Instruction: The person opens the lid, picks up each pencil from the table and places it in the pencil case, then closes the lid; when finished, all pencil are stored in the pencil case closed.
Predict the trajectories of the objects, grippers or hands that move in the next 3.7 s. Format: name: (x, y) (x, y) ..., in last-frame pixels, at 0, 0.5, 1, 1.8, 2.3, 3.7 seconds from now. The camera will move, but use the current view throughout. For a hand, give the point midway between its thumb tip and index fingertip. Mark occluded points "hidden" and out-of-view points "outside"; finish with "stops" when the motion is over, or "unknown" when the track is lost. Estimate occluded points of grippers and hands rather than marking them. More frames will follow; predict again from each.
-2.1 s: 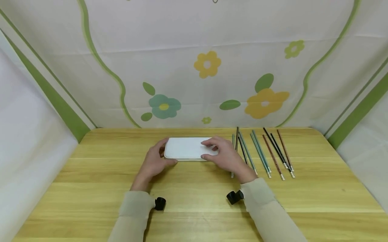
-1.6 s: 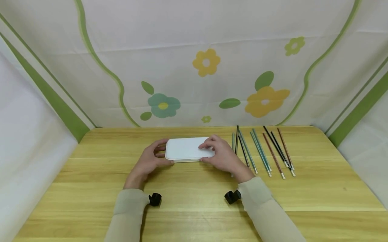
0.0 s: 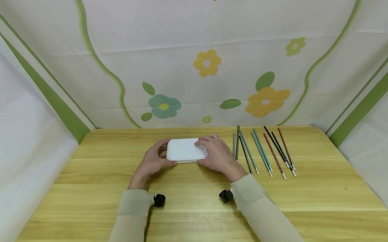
right hand: (196, 154) (195, 154) (194, 154) (192, 155) (193, 156) (204, 151)

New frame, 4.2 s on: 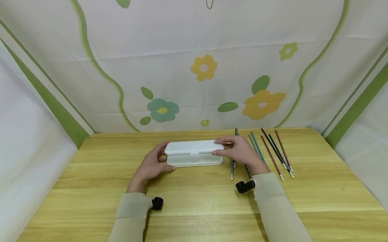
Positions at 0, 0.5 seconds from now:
right hand: (214, 149) (214, 130)

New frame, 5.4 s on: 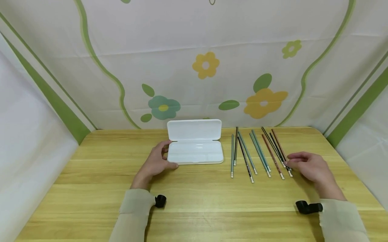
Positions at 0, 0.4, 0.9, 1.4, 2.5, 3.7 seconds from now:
red pencil: (281, 149) (279, 149) (280, 150) (280, 150) (280, 136) (235, 132)
right hand: (290, 160) (290, 160) (288, 162) (290, 161) (291, 151) (252, 147)

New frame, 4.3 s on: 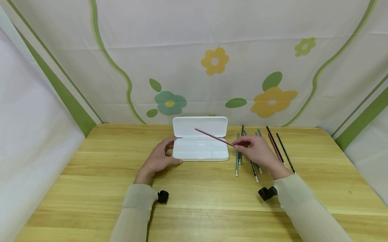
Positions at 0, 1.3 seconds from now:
red pencil: (216, 138) (196, 146)
right hand: (235, 147) (214, 147)

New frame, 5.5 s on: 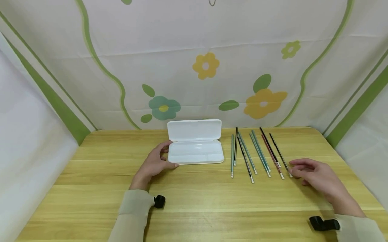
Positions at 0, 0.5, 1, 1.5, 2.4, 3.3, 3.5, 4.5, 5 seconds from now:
black pencil: (281, 155) (281, 155) (280, 155) (280, 156) (283, 156) (283, 153) (282, 151) (268, 150) (251, 150)
right hand: (292, 168) (289, 168) (289, 169) (290, 170) (291, 169) (292, 167) (292, 167) (286, 166) (272, 161)

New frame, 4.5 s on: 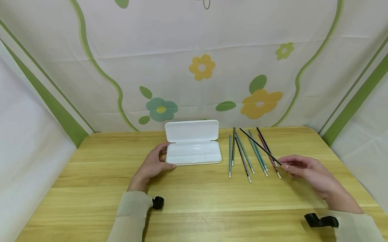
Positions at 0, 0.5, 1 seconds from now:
black pencil: (263, 148) (247, 148) (227, 145)
right hand: (282, 165) (269, 160) (249, 152)

